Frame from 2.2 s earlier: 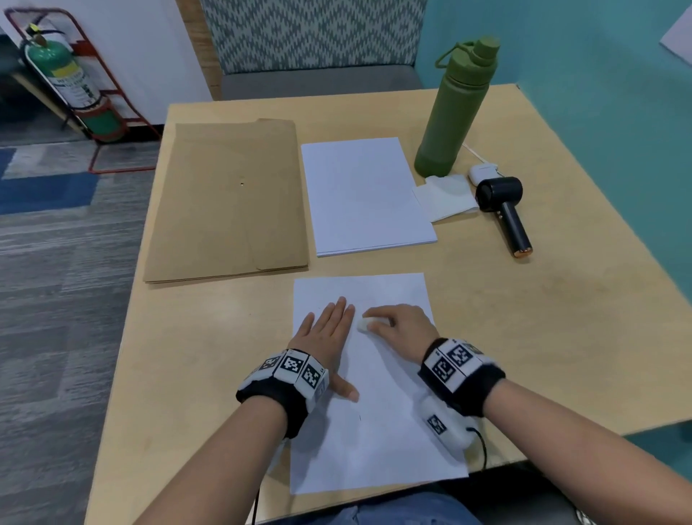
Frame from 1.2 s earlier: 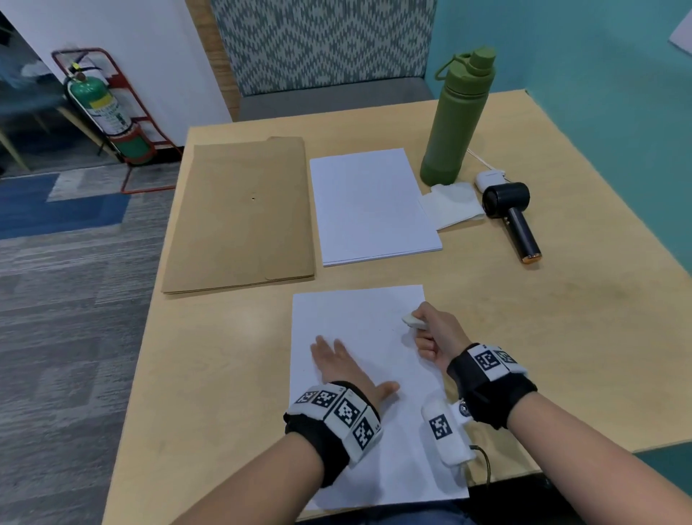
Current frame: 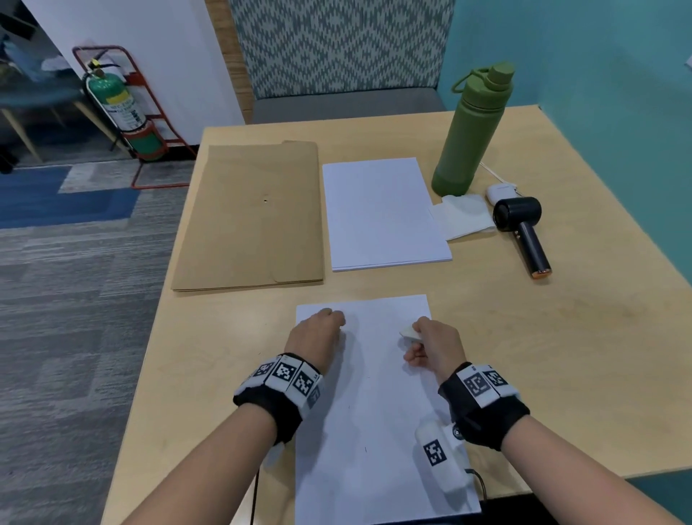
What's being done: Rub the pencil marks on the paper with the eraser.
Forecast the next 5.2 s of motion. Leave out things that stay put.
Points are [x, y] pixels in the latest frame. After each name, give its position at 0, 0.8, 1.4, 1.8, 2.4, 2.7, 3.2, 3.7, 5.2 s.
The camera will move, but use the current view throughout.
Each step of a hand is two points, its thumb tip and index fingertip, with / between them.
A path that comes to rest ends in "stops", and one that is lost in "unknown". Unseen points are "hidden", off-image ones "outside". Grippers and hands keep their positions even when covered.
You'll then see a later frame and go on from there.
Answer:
small white eraser: [411, 334] [362, 329] [369, 336] [371, 341] [371, 320] [378, 348] [369, 325] [365, 318] [384, 329]
left hand: [335, 325]/[342, 314] [367, 369]/[351, 300] [368, 369]/[351, 298] [368, 377]/[351, 300] [376, 374]/[353, 301] [376, 376]/[353, 302] [377, 378]/[353, 303] [374, 377]/[352, 302] [381, 368]/[363, 302]
right hand: [416, 329]/[413, 335] [365, 329]/[356, 321] [368, 335]/[361, 328] [371, 340]/[364, 333] [369, 320]/[365, 314] [372, 350]/[366, 342] [367, 326]/[361, 319] [362, 318]/[357, 311] [383, 327]/[378, 321]

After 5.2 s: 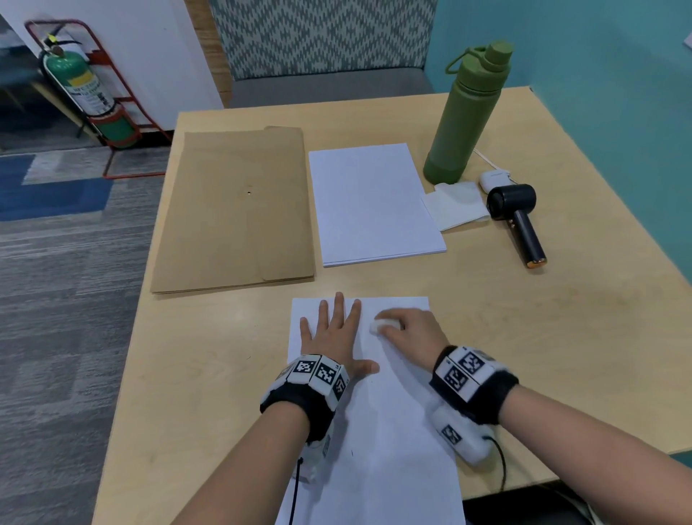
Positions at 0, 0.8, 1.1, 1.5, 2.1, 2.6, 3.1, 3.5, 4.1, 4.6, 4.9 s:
small white eraser: [379, 326] [374, 312] [370, 321] [373, 311] [371, 343] [390, 357] [403, 340] [396, 330] [391, 321] [391, 318] [399, 332]
left hand: [377, 366]/[357, 298] [379, 364]/[356, 299] [379, 363]/[356, 298] [378, 364]/[356, 298] [381, 363]/[355, 298] [380, 364]/[355, 298] [394, 357]/[375, 305] [401, 366]/[375, 299] stops
right hand: [379, 325]/[372, 318] [373, 311]/[370, 304] [369, 321]/[365, 314] [372, 312]/[367, 305] [367, 340]/[362, 331] [389, 356]/[382, 349] [400, 340]/[395, 335] [397, 329]/[389, 324] [390, 321]/[382, 317] [393, 316]/[383, 313] [399, 331]/[389, 328]

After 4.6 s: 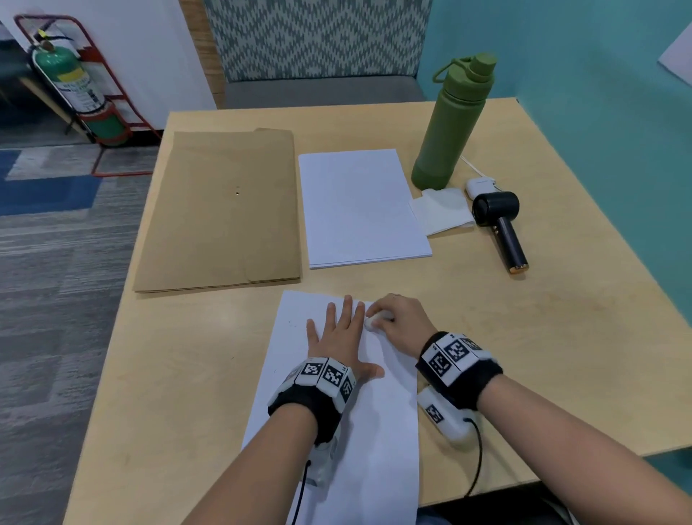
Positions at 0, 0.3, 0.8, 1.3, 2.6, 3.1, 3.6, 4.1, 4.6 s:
small white eraser: [375, 320] [383, 335] [380, 315] [382, 319] [384, 339] [398, 345] [395, 328] [395, 321] [403, 335]
left hand: [384, 369]/[359, 301] [384, 369]/[360, 300] [384, 370]/[360, 301] [399, 365]/[360, 298] [399, 366]/[361, 299] [398, 367]/[361, 299] [399, 366]/[361, 298] [408, 351]/[376, 299] [408, 356]/[375, 298]
right hand: [378, 319]/[368, 315] [383, 333]/[374, 330] [381, 316]/[373, 313] [381, 319]/[374, 316] [381, 338]/[376, 334] [393, 348]/[387, 344] [394, 329]/[387, 326] [396, 322]/[388, 319] [406, 335]/[397, 331]

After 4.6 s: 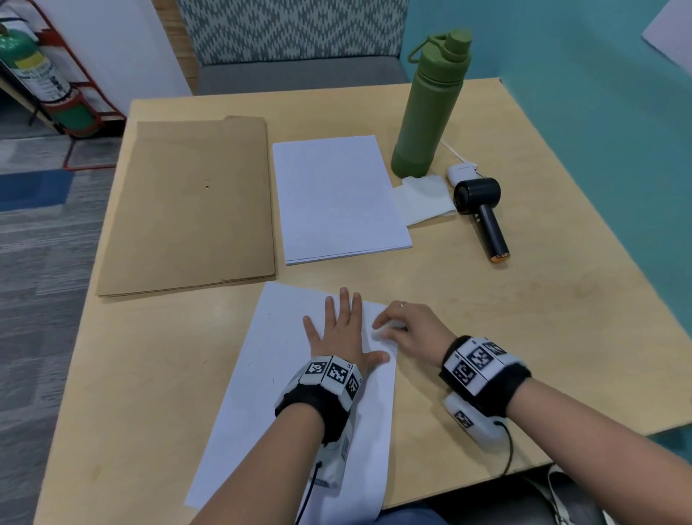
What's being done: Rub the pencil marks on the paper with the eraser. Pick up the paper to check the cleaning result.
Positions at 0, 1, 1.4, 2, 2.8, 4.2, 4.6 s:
single white paper sheet: [308, 402] [308, 402] [308, 402] [313, 399] [285, 388] [17, 361] [59, 331]
small white eraser: [383, 330] [378, 313] [372, 315] [412, 310] [372, 309] [236, 318] [247, 306]
left hand: [388, 352]/[354, 293] [387, 350]/[353, 291] [389, 351]/[353, 292] [316, 306]/[297, 271] [218, 349]/[222, 337] [16, 354]/outside [36, 343]/[44, 335]
right hand: [386, 331]/[376, 327] [375, 316]/[369, 311] [371, 316]/[363, 312] [398, 308]/[413, 327] [361, 336]/[359, 327] [244, 319]/[188, 299] [256, 309]/[206, 298]

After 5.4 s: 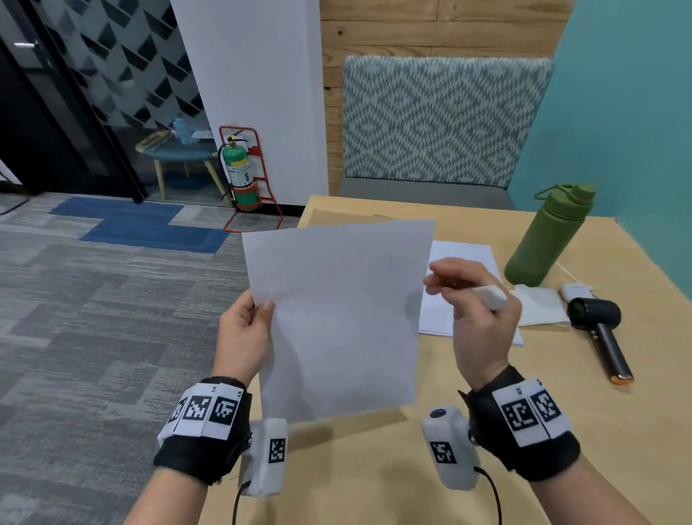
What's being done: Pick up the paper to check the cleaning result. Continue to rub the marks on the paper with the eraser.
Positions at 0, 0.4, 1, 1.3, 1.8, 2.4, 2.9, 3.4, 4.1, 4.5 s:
single white paper sheet: [341, 322] [336, 318] [340, 311] [344, 313] [318, 318] [288, 291] [421, 310] [476, 413] [464, 447] [462, 443]
small white eraser: [490, 297] [402, 330] [457, 293] [456, 283] [412, 286] [412, 336] [539, 338] [609, 419] [519, 451] [520, 429]
left hand: [268, 301]/[281, 289] [269, 298]/[283, 285] [269, 293]/[283, 282] [272, 293]/[285, 281] [247, 299]/[261, 291] [222, 284]/[235, 282] [343, 291]/[356, 277] [410, 377]/[416, 341] [457, 407]/[447, 359] [504, 436]/[494, 377]
right hand: [445, 293]/[436, 271] [387, 356]/[365, 350] [423, 292]/[417, 285] [400, 274]/[440, 262] [382, 282]/[401, 288] [397, 339]/[383, 345] [511, 322]/[505, 298] [588, 414]/[587, 400] [517, 464]/[499, 435] [515, 428]/[509, 419]

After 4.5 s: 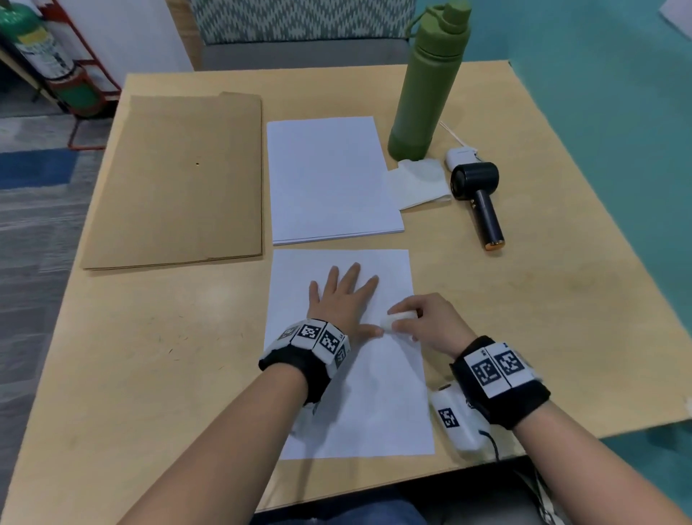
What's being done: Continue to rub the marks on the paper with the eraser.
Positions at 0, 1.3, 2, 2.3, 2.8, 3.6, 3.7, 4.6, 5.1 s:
small white eraser: [397, 320] [382, 292] [393, 281] [391, 328] [386, 299] [392, 296] [391, 321] [398, 313] [401, 335]
left hand: [384, 330]/[374, 273] [384, 341]/[361, 262] [385, 344]/[364, 278] [389, 354]/[364, 276] [388, 352]/[364, 276] [388, 354]/[369, 277] [390, 354]/[369, 277] [400, 338]/[370, 275] [405, 352]/[376, 276]
right hand: [390, 322]/[387, 312] [386, 286]/[376, 286] [389, 282]/[384, 276] [388, 332]/[381, 325] [381, 302]/[376, 293] [392, 296]/[386, 289] [392, 323]/[384, 314] [395, 318]/[386, 310] [399, 333]/[391, 330]

